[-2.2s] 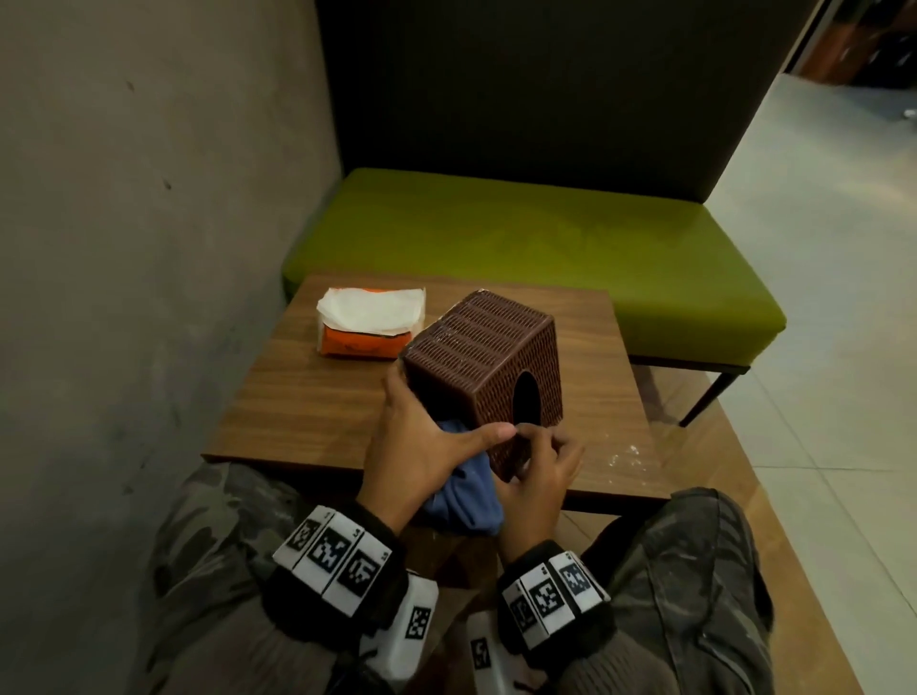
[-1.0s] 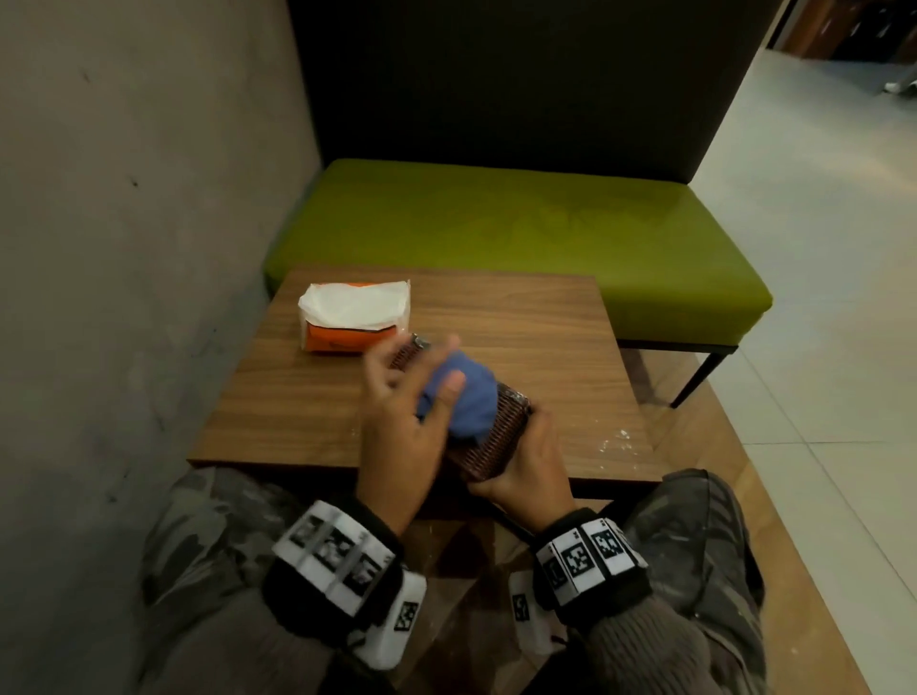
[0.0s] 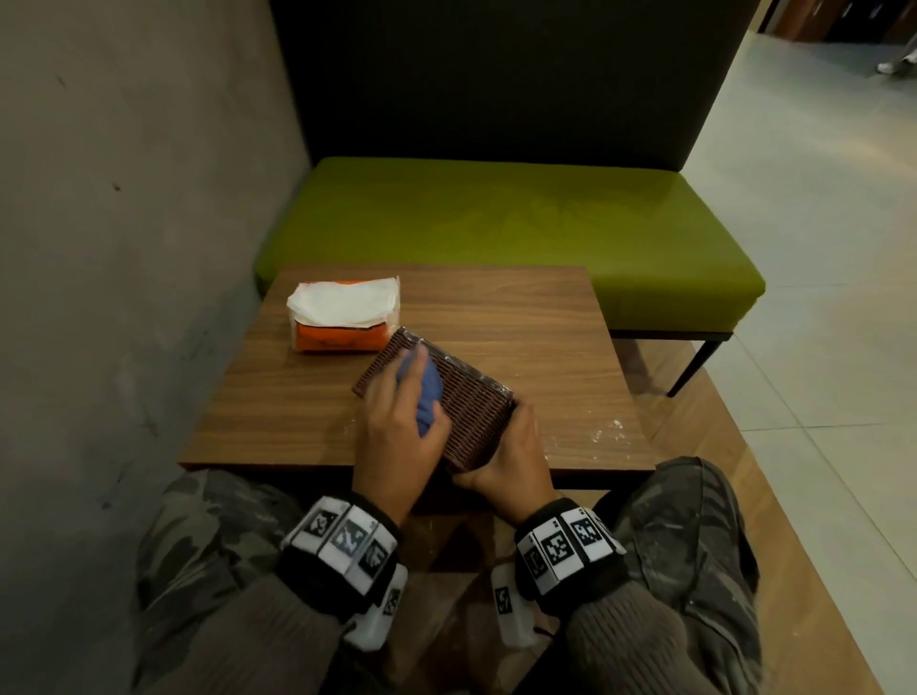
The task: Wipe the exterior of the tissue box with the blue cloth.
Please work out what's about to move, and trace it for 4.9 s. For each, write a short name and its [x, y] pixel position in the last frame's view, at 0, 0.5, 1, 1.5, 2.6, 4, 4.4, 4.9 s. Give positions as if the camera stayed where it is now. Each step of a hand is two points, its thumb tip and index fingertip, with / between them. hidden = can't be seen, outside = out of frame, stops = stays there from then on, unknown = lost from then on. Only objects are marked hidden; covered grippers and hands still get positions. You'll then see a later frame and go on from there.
blue cloth: [421, 390] [484, 441] [500, 422] [444, 378] [464, 451] [476, 447] [488, 406] [500, 428]
left hand: [441, 403]/[424, 347] [494, 460]/[505, 412] [509, 444]/[529, 404] [456, 391]/[461, 348] [470, 474]/[486, 430] [478, 471]/[499, 431] [499, 423]/[514, 380] [504, 460]/[526, 422]
right hand: [446, 470]/[500, 393] [452, 453]/[498, 398] [451, 450]/[482, 396] [450, 484]/[498, 400] [451, 470]/[501, 394] [457, 473]/[497, 403] [452, 476]/[502, 395] [460, 448]/[486, 406]

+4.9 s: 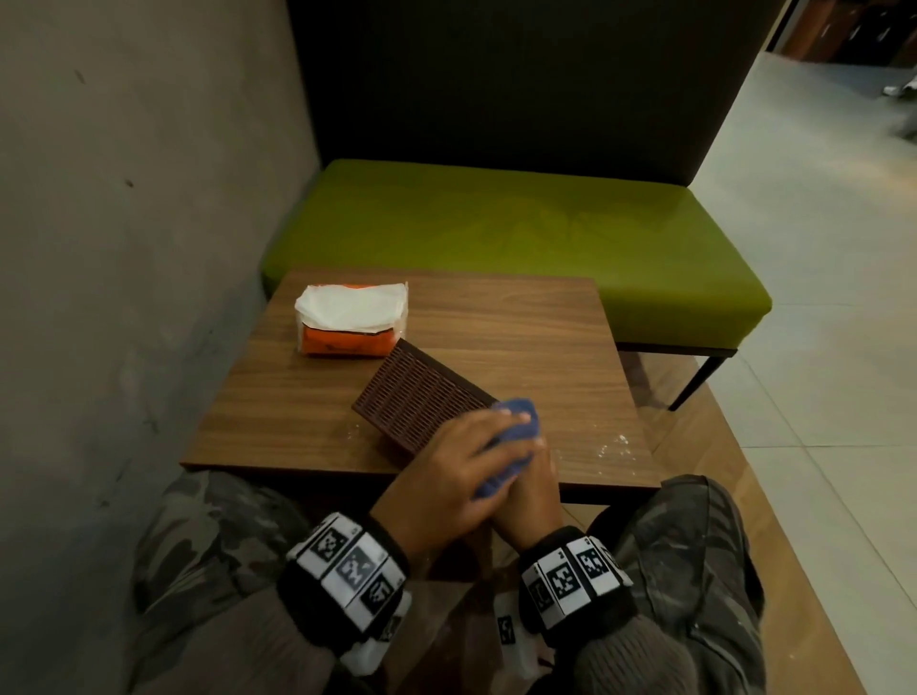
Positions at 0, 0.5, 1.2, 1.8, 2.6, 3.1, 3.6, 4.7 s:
brown woven tissue box: [434, 406] [440, 419] [438, 407] [470, 384] [477, 404] [452, 404] [459, 412] [460, 412]
blue cloth: [509, 441] [359, 387] [409, 492] [431, 463] [445, 412] [484, 394] [466, 385] [424, 352]
left hand: [512, 474]/[536, 437] [361, 381]/[368, 360] [424, 415]/[424, 411] [478, 463]/[365, 349] [484, 437]/[480, 392] [508, 407]/[485, 364] [473, 377]/[464, 345] [435, 337]/[428, 312]
right hand: [467, 460]/[493, 418] [449, 491]/[504, 410] [446, 485]/[506, 399] [448, 443]/[528, 359] [451, 467]/[518, 383] [442, 464]/[499, 381] [442, 462]/[495, 383] [448, 471]/[500, 382]

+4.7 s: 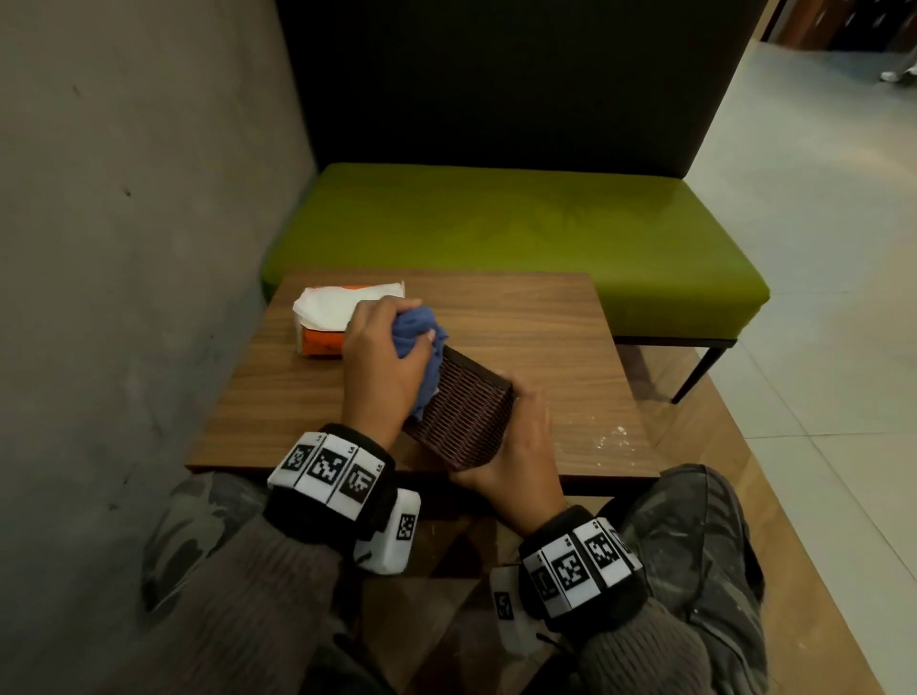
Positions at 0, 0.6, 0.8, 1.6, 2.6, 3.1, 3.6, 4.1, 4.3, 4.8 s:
brown woven tissue box: [457, 406] [463, 402] [463, 403] [467, 395] [476, 399] [462, 381] [462, 387] [478, 415] [468, 415] [460, 411]
blue cloth: [420, 348] [443, 365] [471, 380] [432, 390] [468, 346] [409, 365] [354, 382] [453, 414] [396, 385] [502, 437]
left hand: [430, 333]/[422, 309] [454, 356]/[451, 327] [482, 371]/[477, 336] [451, 403]/[433, 352] [485, 355]/[477, 312] [430, 358]/[393, 326] [374, 367]/[333, 348] [453, 442]/[459, 387] [412, 390]/[391, 356] [495, 473]/[517, 423]
right hand: [446, 464]/[495, 375] [448, 458]/[500, 370] [448, 456]/[500, 370] [459, 462]/[506, 372] [463, 455]/[513, 366] [444, 429]/[484, 318] [457, 438]/[523, 353] [478, 487]/[540, 402] [472, 481]/[532, 397] [472, 481]/[533, 398]

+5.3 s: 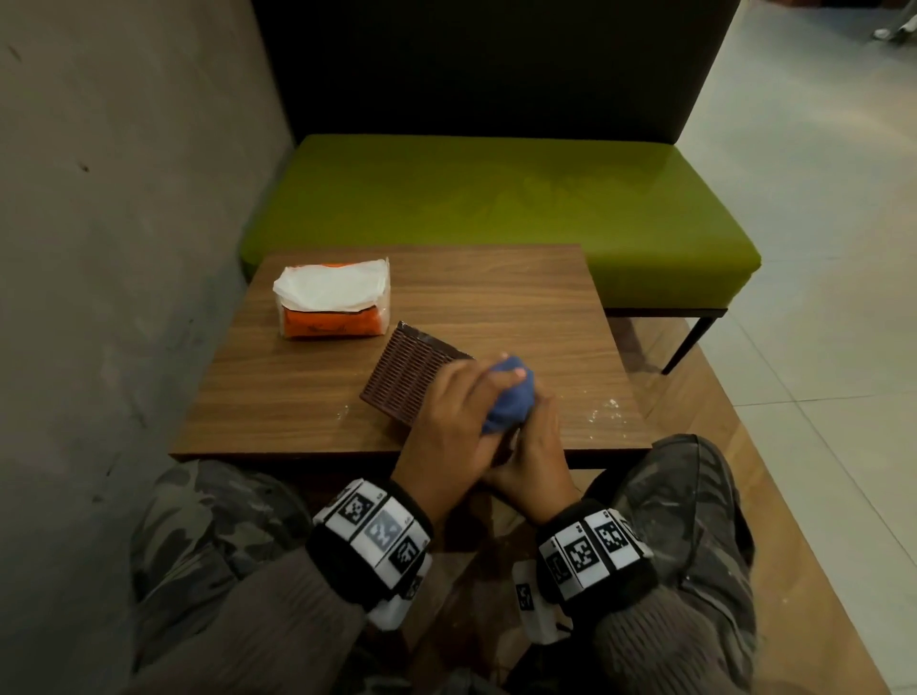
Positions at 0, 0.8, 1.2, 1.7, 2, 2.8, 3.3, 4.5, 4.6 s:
brown woven tissue box: [440, 388] [454, 388] [456, 392] [459, 392] [457, 387] [461, 389] [452, 377] [478, 378] [470, 379]
blue cloth: [507, 396] [468, 333] [408, 321] [436, 354] [439, 388] [413, 316] [369, 358] [433, 362] [417, 343]
left hand: [495, 421]/[517, 369] [473, 355]/[467, 311] [423, 333]/[406, 297] [439, 379]/[437, 336] [437, 419]/[440, 371] [426, 325]/[408, 293] [386, 342]/[351, 325] [427, 391]/[437, 338] [421, 367]/[417, 317]
right hand: [468, 452]/[509, 386] [461, 451]/[518, 371] [463, 455]/[518, 372] [467, 455]/[522, 372] [469, 455]/[523, 372] [469, 456]/[524, 371] [445, 429]/[488, 316] [464, 443]/[524, 353] [461, 444]/[517, 356]

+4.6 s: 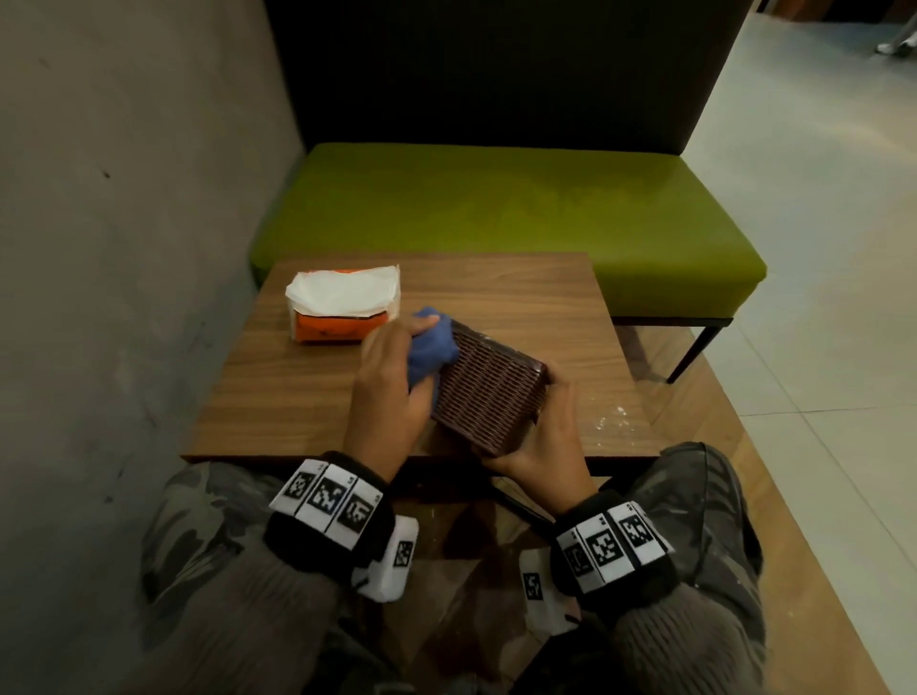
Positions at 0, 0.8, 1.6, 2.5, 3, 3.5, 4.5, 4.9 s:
brown woven tissue box: [481, 384] [473, 385] [466, 377] [482, 384] [485, 390] [481, 389] [462, 401] [489, 394]
blue cloth: [430, 348] [503, 440] [536, 367] [441, 328] [478, 333] [456, 337] [387, 370] [396, 416]
left hand: [434, 371]/[430, 323] [486, 476]/[519, 429] [526, 397]/[546, 342] [462, 335]/[443, 297] [477, 359]/[482, 309] [460, 367]/[459, 319] [342, 407]/[369, 386] [400, 370]/[418, 371]
right hand: [472, 449]/[528, 362] [486, 428]/[531, 357] [470, 435]/[508, 381] [471, 440]/[523, 352] [468, 437]/[522, 353] [463, 437]/[522, 347] [467, 459]/[523, 366] [497, 468]/[539, 352]

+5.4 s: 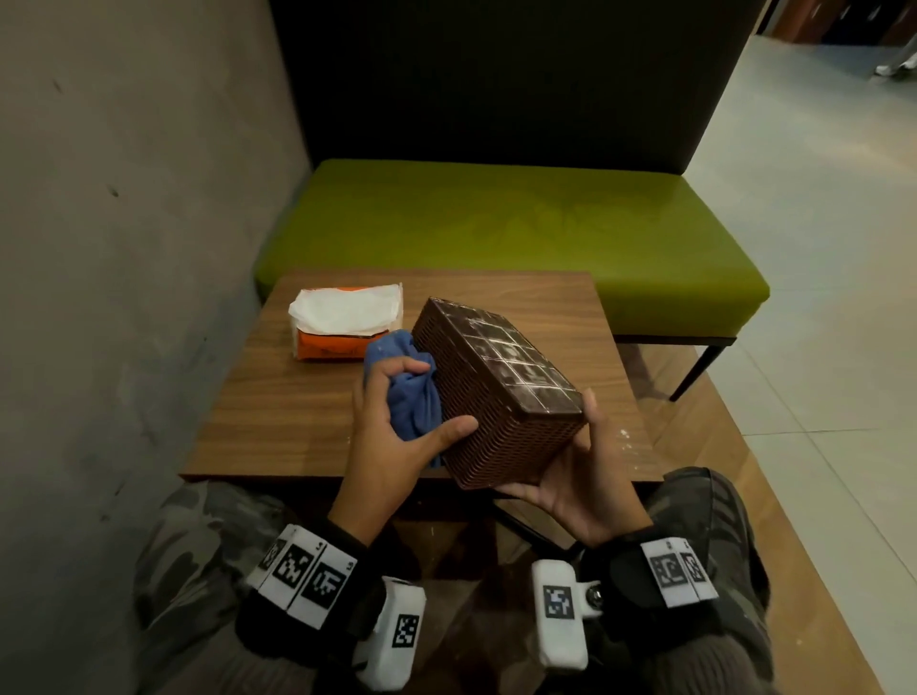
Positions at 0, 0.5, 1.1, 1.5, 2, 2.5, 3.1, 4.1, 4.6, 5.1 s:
brown woven tissue box: [497, 393] [505, 365] [496, 375] [514, 382] [524, 377] [529, 370] [519, 372] stops
blue cloth: [405, 385] [434, 424] [437, 424] [456, 454] [477, 475] [457, 455] [486, 475] [428, 433] [441, 434] [476, 469]
left hand: [469, 415]/[426, 367] [458, 463]/[428, 364] [459, 438]/[442, 390] [466, 485]/[466, 425] [492, 509]/[485, 439] [478, 486]/[463, 431] [501, 510]/[501, 437] [452, 468]/[447, 404] [462, 468]/[460, 403] [491, 512]/[497, 439]
right hand: [578, 391]/[510, 396] [531, 437]/[514, 402] [527, 431]/[532, 411] [543, 435]/[553, 414] [539, 438]/[566, 412] [527, 438]/[572, 406] [517, 435]/[556, 408] [532, 418]/[533, 405] [520, 424]/[547, 410] [519, 420]/[551, 404]

